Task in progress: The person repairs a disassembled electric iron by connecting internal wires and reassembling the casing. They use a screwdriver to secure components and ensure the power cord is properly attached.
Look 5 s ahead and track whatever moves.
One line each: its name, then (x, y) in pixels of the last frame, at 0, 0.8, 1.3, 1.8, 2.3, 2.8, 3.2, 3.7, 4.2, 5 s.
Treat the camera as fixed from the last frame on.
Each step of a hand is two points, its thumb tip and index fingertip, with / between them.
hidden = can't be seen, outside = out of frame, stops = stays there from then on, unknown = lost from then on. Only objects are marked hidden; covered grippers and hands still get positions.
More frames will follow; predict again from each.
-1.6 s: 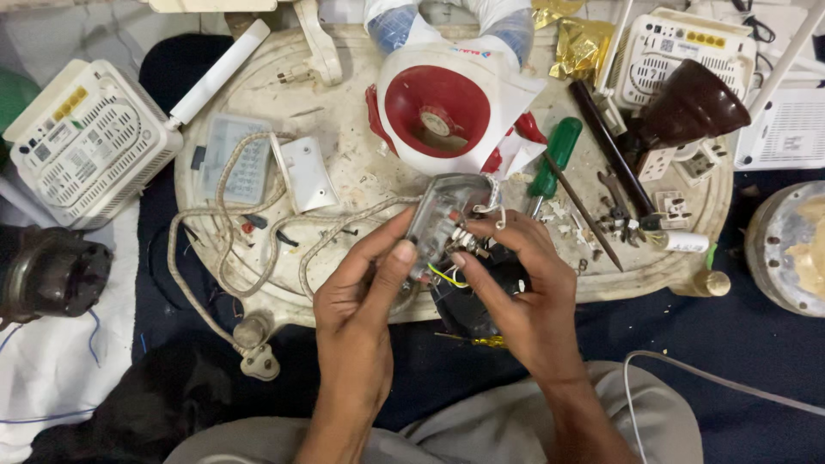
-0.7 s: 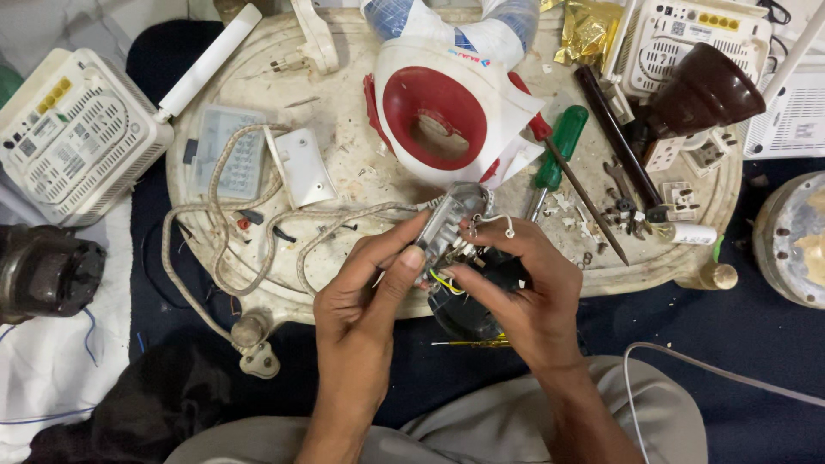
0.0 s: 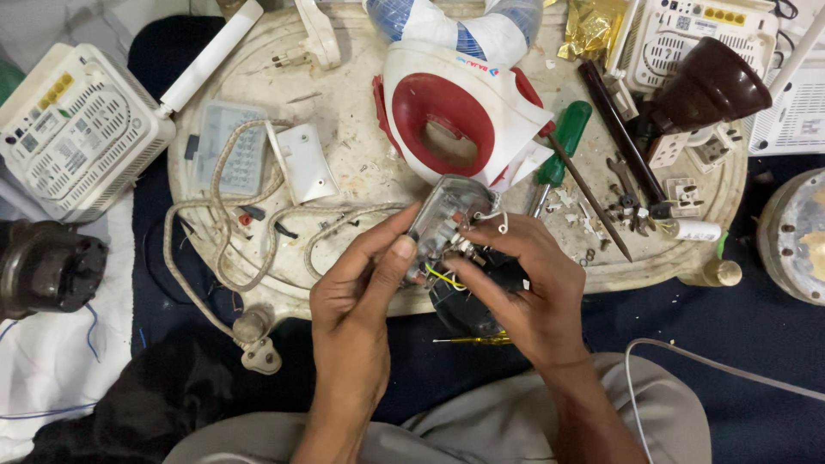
metal iron soleplate: (442, 228) (429, 241) (420, 250) (422, 242) (439, 248) (430, 252) (430, 270) (446, 249) (442, 257) (418, 246)
black iron-shaped plastic cover: (474, 296) (476, 311) (480, 330) (493, 330) (510, 338) (527, 319) (520, 302) (507, 270) (510, 270) (528, 205)
left hand: (407, 249)/(414, 210) (387, 239)/(397, 215) (379, 233)/(393, 225) (378, 230)/(394, 223) (391, 229)/(404, 219) (385, 232)/(399, 222) (386, 234)/(396, 223) (402, 232)/(407, 216) (394, 221)/(402, 206) (360, 208)/(361, 188)
right hand: (450, 268)/(474, 233) (441, 274)/(436, 249) (455, 265)/(430, 241) (439, 295)/(432, 250) (438, 278)/(443, 246) (435, 270)/(438, 248) (451, 286)/(459, 266) (453, 291)/(466, 269) (455, 292)/(490, 215) (507, 260)/(466, 209)

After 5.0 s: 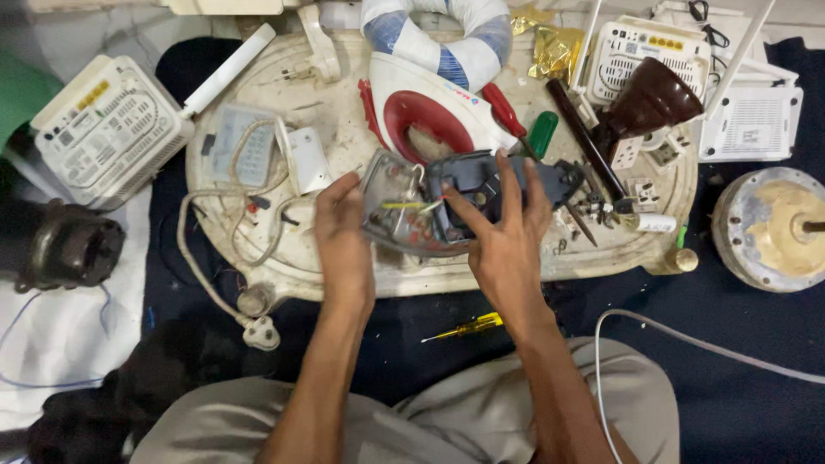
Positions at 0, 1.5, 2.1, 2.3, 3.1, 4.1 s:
metal iron soleplate: (402, 213) (389, 254) stops
black iron-shaped plastic cover: (500, 191) (493, 183) (512, 204) (512, 210) (417, 160) (385, 157)
left hand: (354, 194)/(355, 179) (385, 242)/(393, 229) (466, 284)/(455, 227) (460, 276)/(462, 237) (404, 215)/(418, 214) (421, 229)/(405, 237)
right hand: (485, 243)/(447, 194) (475, 230)/(493, 194) (511, 220)/(492, 214) (493, 229)/(484, 216) (479, 218)/(473, 193) (462, 219)/(458, 198)

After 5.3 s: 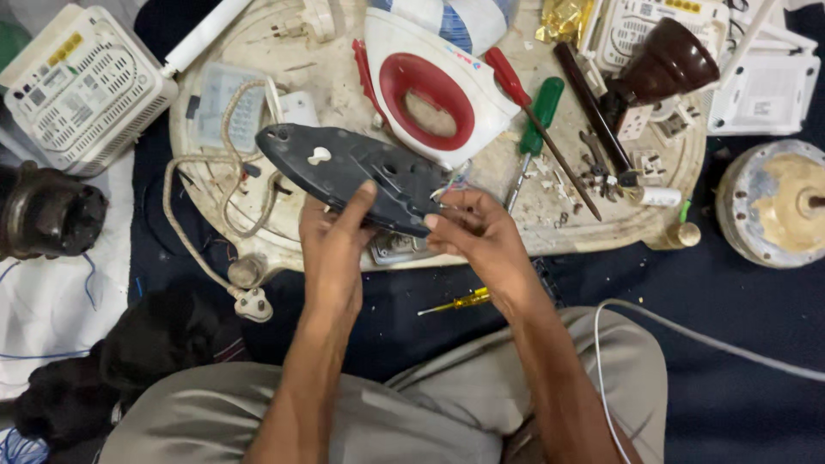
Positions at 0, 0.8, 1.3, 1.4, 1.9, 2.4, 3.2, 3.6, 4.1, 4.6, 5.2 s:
black iron-shaped plastic cover: (351, 177) (376, 162) (378, 158) (376, 146) (375, 152) (377, 146) (389, 143) (387, 154) (388, 154) (386, 156) (375, 170)
small dark gray plastic bracket: (544, 277) (504, 234) (470, 197) (462, 190) (465, 178) (426, 193) (428, 203) (495, 151) (439, 203) (435, 201) (480, 203)
left hand: (371, 185)/(356, 164) (382, 183)/(362, 157) (370, 171)/(374, 161) (372, 166)/(382, 159) (364, 164)/(378, 155) (368, 161)/(388, 156) (409, 192)/(413, 172) (370, 162)/(397, 157) (347, 149)/(385, 136) (308, 154)/(403, 152) (338, 161)/(373, 148)
right hand: (434, 223)/(444, 201) (523, 288)/(555, 260) (485, 188)/(461, 170) (483, 180)/(449, 163) (481, 190)/(468, 169) (442, 200)/(448, 172) (455, 192)/(459, 157) (542, 161)/(524, 147) (477, 190)/(469, 183) (476, 177)/(463, 165) (515, 185)/(501, 198)

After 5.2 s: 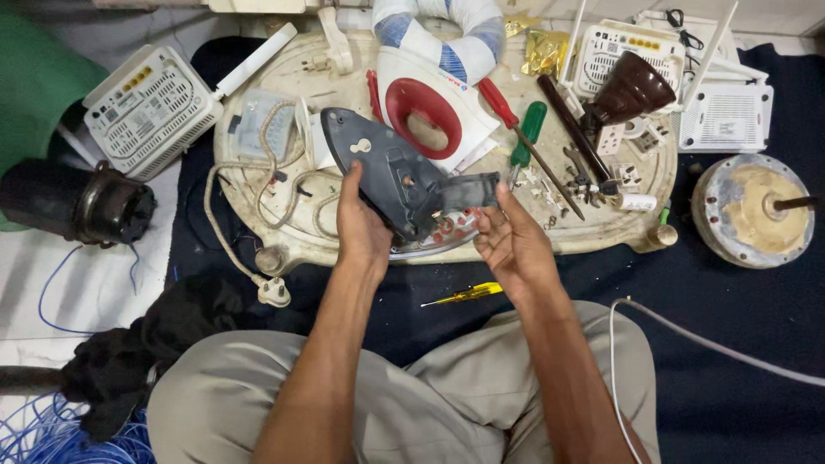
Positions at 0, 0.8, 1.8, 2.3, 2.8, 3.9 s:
small dark gray plastic bracket: (470, 192) (501, 172) (489, 158) (471, 168) (441, 176) (417, 172)
left hand: (354, 164)/(382, 159) (377, 160)/(384, 152) (387, 178)/(384, 181) (384, 167)/(374, 183) (402, 184)/(358, 167) (412, 175)/(413, 148)
right hand: (502, 184)/(491, 198) (513, 185)/(491, 183) (484, 198)/(507, 191) (464, 204)/(486, 199) (460, 214)/(470, 201) (445, 210)/(447, 191)

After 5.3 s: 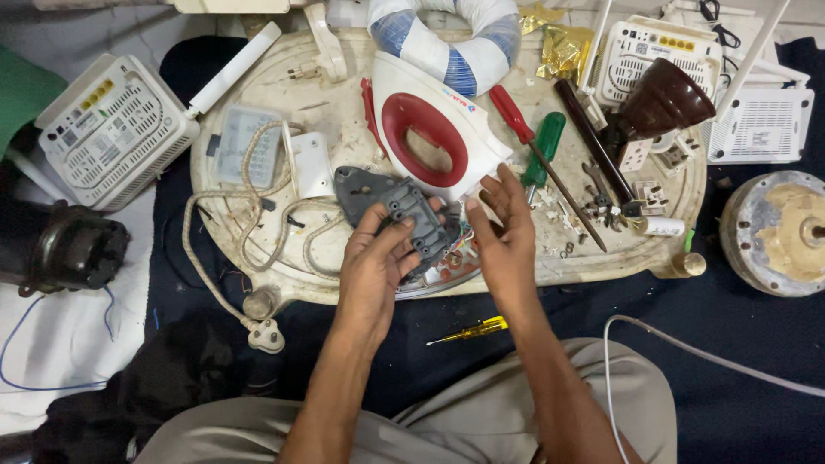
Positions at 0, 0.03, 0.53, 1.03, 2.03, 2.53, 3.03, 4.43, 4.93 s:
small dark gray plastic bracket: (415, 222) (416, 222) (443, 233) (441, 251) (460, 246) (458, 222) (462, 232) (462, 234) (467, 244)
left hand: (409, 219)/(412, 204) (410, 219)/(412, 203) (430, 234)/(428, 209) (420, 246)/(420, 219) (417, 244)/(424, 229) (413, 228)/(423, 218) (410, 226)/(417, 206) (418, 243)/(421, 227) (427, 246)/(425, 229)
right hand: (469, 203)/(495, 163) (467, 205)/(492, 166) (458, 244)/(461, 220) (467, 266)/(456, 234) (508, 246)/(498, 223) (489, 250)/(501, 194) (490, 254)/(495, 209) (499, 243)/(509, 230) (492, 250)/(497, 204)

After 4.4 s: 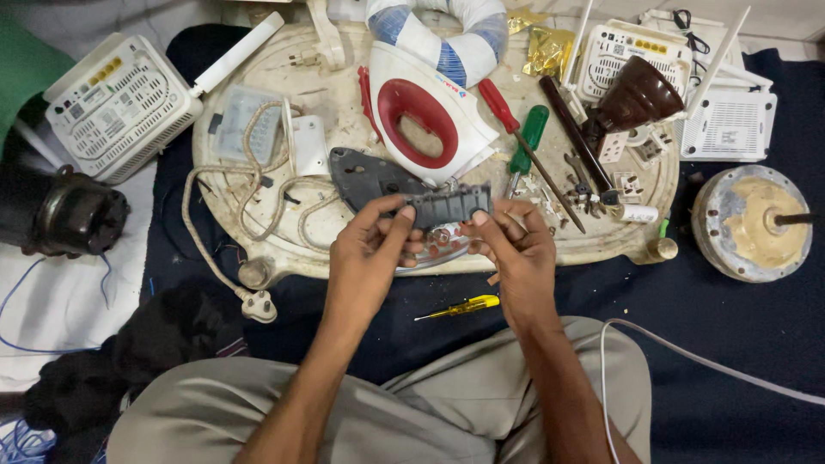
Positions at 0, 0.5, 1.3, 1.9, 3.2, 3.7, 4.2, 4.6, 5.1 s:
black iron-shaped plastic cover: (379, 186) (379, 186) (379, 186) (379, 186) (374, 184) (368, 175) (356, 180) (354, 177) (368, 173)
small dark gray plastic bracket: (449, 208) (453, 217) (473, 232) (539, 274) (601, 257) stops
left hand: (408, 216)/(411, 204) (416, 221)/(415, 205) (442, 246)/(435, 230) (439, 248)/(449, 234) (383, 217)/(366, 211) (384, 209)/(367, 207) (390, 213)/(371, 200) (387, 213)/(369, 196) (398, 216)/(384, 194)
right hand: (483, 217)/(493, 207) (476, 223)/(482, 183) (493, 232)/(489, 215) (566, 252)/(559, 246) (464, 213)/(464, 192) (450, 215)/(461, 193) (441, 228)/(466, 196) (437, 224)/(464, 190) (438, 225)/(464, 187)

